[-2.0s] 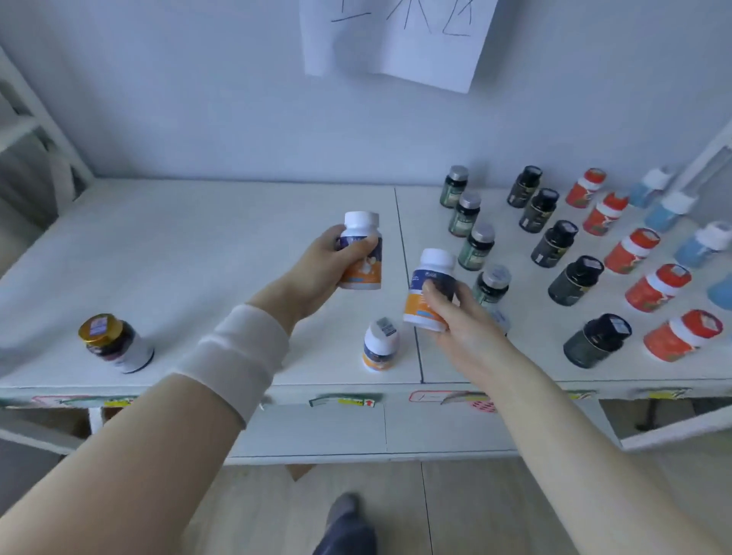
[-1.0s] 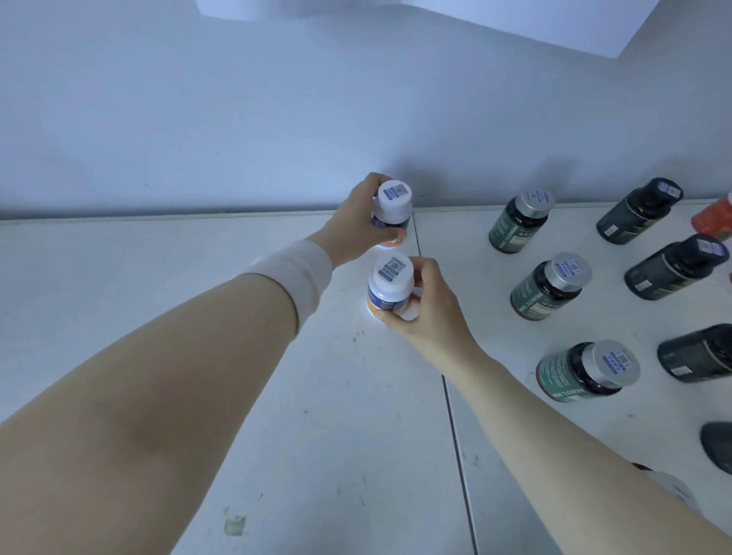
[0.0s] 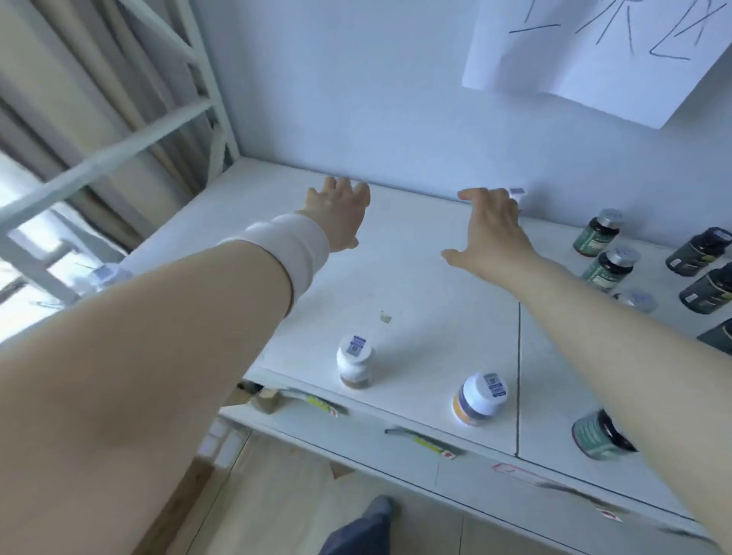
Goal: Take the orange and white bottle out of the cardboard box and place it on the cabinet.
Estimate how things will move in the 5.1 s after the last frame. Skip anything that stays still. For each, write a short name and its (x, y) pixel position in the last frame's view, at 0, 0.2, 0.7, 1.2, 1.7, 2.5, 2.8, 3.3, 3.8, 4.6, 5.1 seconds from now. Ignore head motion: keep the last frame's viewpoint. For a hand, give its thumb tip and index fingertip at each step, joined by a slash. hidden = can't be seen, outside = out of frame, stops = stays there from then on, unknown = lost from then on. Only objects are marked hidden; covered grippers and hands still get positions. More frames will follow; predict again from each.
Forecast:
orange, blue and white bottle: hidden hidden (39, 494) (39, 494) (39, 494) outside outside outside (288, 392) (500, 277) (503, 279)
orange, blue and white bottle: hidden hidden (64, 470) (64, 470) (64, 470) (40, 483) outside (12, 456) (383, 454) (500, 320) (491, 334)
left hand: (353, 237)/(357, 195) (226, 272)/(219, 220) outside outside (22, 499)/(14, 512) outside outside outside (302, 390)/(313, 369) (505, 292)/(512, 261) (508, 299)/(511, 265)
right hand: (440, 250)/(461, 193) (323, 272)/(333, 209) outside outside (52, 475)/(64, 452) (33, 497)/(47, 474) outside outside/(9, 445) (343, 463)/(374, 424) (478, 334)/(501, 310) (467, 353)/(489, 320)

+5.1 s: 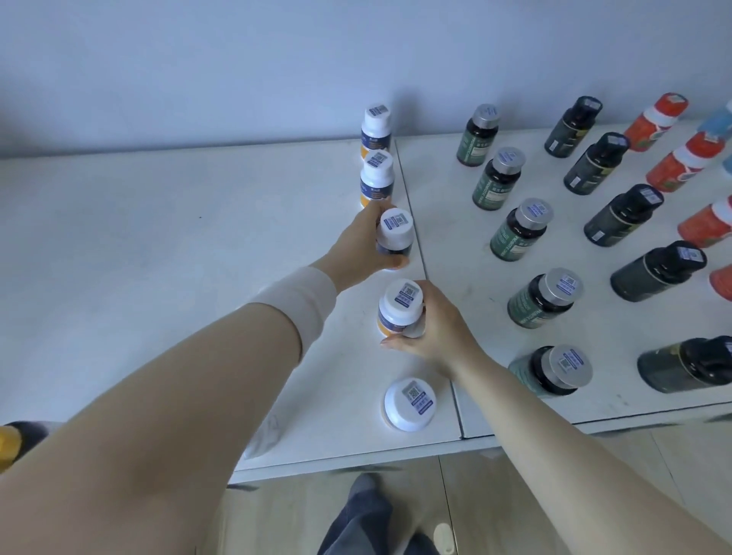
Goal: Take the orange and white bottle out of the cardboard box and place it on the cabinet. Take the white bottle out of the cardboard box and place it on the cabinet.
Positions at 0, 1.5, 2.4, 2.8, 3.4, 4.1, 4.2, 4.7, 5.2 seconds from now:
orange, blue and white bottle: (400, 309) hidden hidden hidden hidden (385, 315) stops
white bottle with brown label: outside outside outside outside outside outside outside (182, 236) (257, 139)
white bottle with brown label: outside outside outside outside outside outside outside (255, 282) (278, 190)
left hand: (407, 258)/(398, 214) outside outside outside outside outside outside (197, 223)/(205, 207) (275, 145)/(265, 113)
right hand: (381, 343)/(394, 292) outside outside outside outside outside outside (234, 290)/(243, 279) (263, 206)/(282, 174)

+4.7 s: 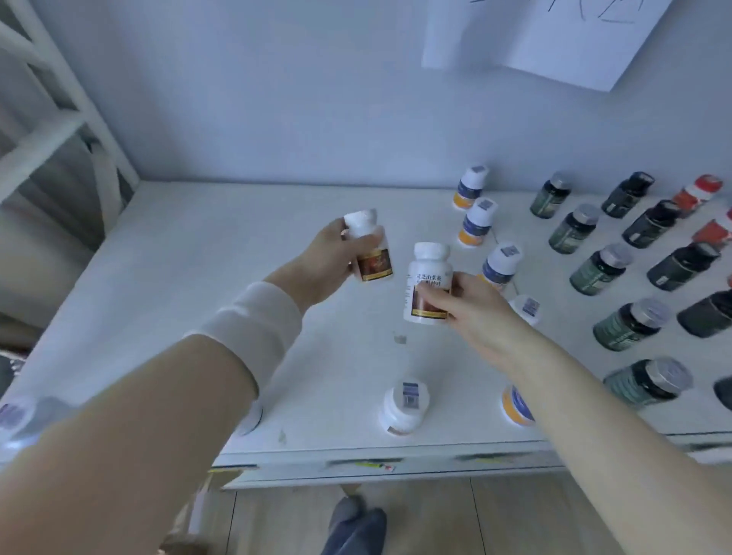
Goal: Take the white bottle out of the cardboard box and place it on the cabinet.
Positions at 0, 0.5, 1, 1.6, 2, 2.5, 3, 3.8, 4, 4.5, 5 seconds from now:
white bottle with brown label: (368, 245) (388, 181) (394, 184) stops
white bottle with brown label: (429, 283) (404, 222) stops
left hand: (381, 236)/(375, 227) (399, 188)/(393, 164) (403, 199)/(397, 175) (336, 200)/(336, 165) (115, 358)/(94, 295) unknown
right hand: (415, 286)/(413, 281) (392, 233)/(408, 210) (387, 241)/(405, 217) (410, 230)/(436, 188) (270, 320)/(264, 239) outside outside outside outside outside outside

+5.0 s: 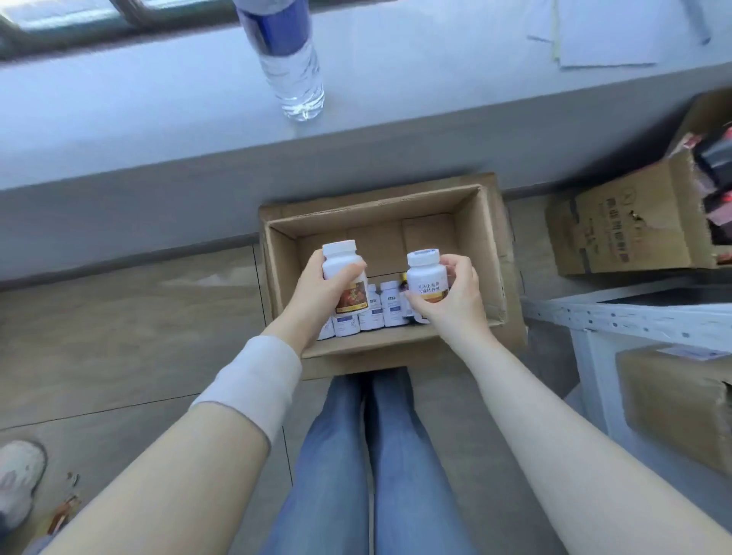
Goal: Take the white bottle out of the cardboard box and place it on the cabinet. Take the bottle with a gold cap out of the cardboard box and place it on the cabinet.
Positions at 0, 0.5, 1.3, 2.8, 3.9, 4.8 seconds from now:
white bottle with brown label: (345, 277) outside hidden hidden hidden hidden
white bottle with brown label: (428, 284) outside hidden hidden hidden hidden
dark bottle with gold cap: (428, 305) (428, 305) (428, 305) (428, 305) (428, 305) (412, 297)
right hand: (407, 293)/(435, 258) outside unknown

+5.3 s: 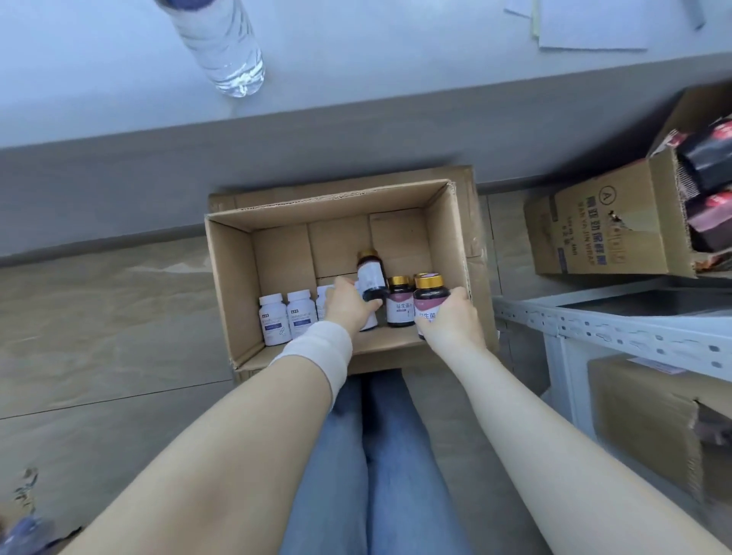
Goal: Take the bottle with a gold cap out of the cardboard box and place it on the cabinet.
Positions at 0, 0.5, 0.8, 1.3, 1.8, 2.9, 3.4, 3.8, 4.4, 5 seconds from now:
dark bottle with gold cap: (371, 277) (366, 258) (365, 253) outside hidden hidden hidden hidden hidden hidden
dark bottle with gold cap: (430, 301) (420, 292) (430, 299) outside hidden hidden hidden hidden hidden hidden
left hand: (381, 297)/(349, 282) (376, 256)/(345, 249) (360, 251)/(352, 245) outside unknown
right hand: (416, 317)/(446, 295) (407, 305)/(435, 286) (415, 307)/(442, 288) outside unknown

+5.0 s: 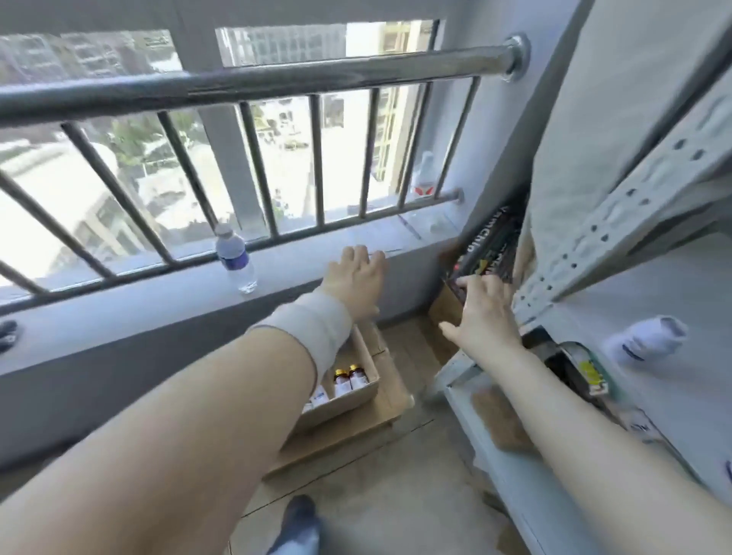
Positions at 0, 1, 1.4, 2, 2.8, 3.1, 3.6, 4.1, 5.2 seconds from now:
dark bottle with gold cap: (342, 382) (342, 382) (336, 384) (326, 331) outside outside outside outside outside
dark bottle with gold cap: (358, 378) (358, 378) (351, 380) (381, 345) outside outside outside outside outside
left hand: (377, 306)/(374, 258) (340, 379)/(326, 372) (343, 379)/(329, 371) (337, 324)/(331, 315) outside outside outside outside (470, 291)/(472, 246)
right hand: (439, 320)/(459, 279) (358, 384)/(363, 379) (353, 384)/(361, 374) (365, 351)/(379, 343) outside outside outside outside (539, 322)/(569, 280)

